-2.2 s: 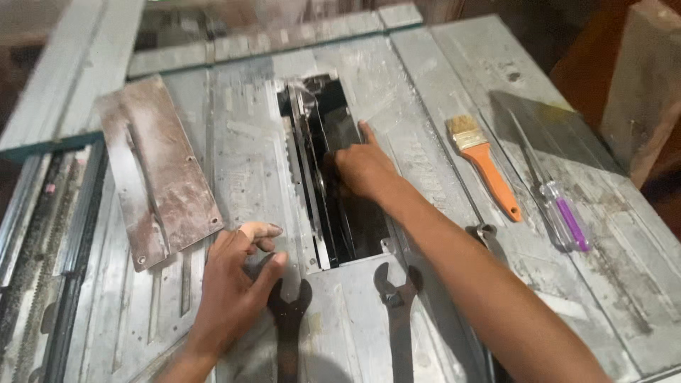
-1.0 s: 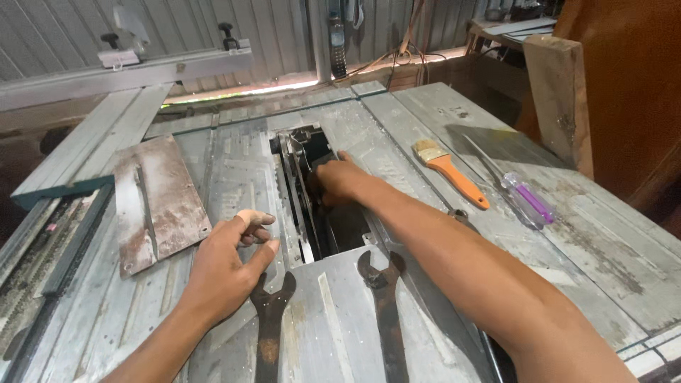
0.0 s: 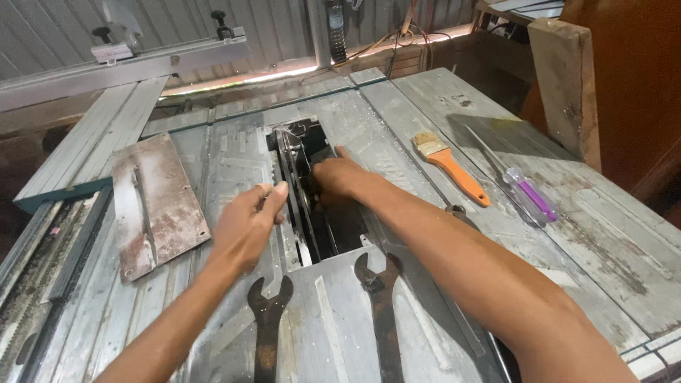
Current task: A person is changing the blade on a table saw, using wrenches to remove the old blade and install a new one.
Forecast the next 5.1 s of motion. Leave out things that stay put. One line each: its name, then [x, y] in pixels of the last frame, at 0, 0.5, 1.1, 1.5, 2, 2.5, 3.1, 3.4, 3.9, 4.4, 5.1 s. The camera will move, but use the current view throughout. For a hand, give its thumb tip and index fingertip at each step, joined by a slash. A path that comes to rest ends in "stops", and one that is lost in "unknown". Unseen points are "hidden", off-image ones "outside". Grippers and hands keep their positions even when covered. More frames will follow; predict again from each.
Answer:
left hand: [285, 187]/[287, 205] [259, 184]/[280, 197] [253, 190]/[277, 196] stops

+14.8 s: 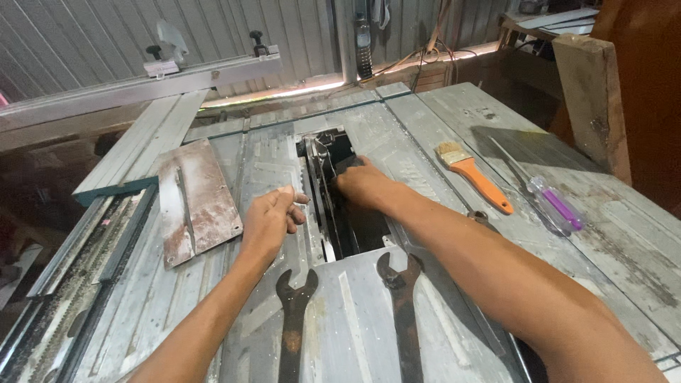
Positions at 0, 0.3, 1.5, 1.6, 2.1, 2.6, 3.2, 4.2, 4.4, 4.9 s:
right hand: [352, 194]/[351, 192] [349, 202]/[350, 193] [350, 196]/[351, 193] [351, 196]/[351, 195] [351, 193]/[350, 193] [352, 190]/[351, 192] [350, 193]/[351, 195] [347, 199]/[347, 195] [344, 204]/[344, 198] [342, 150]/[342, 138]

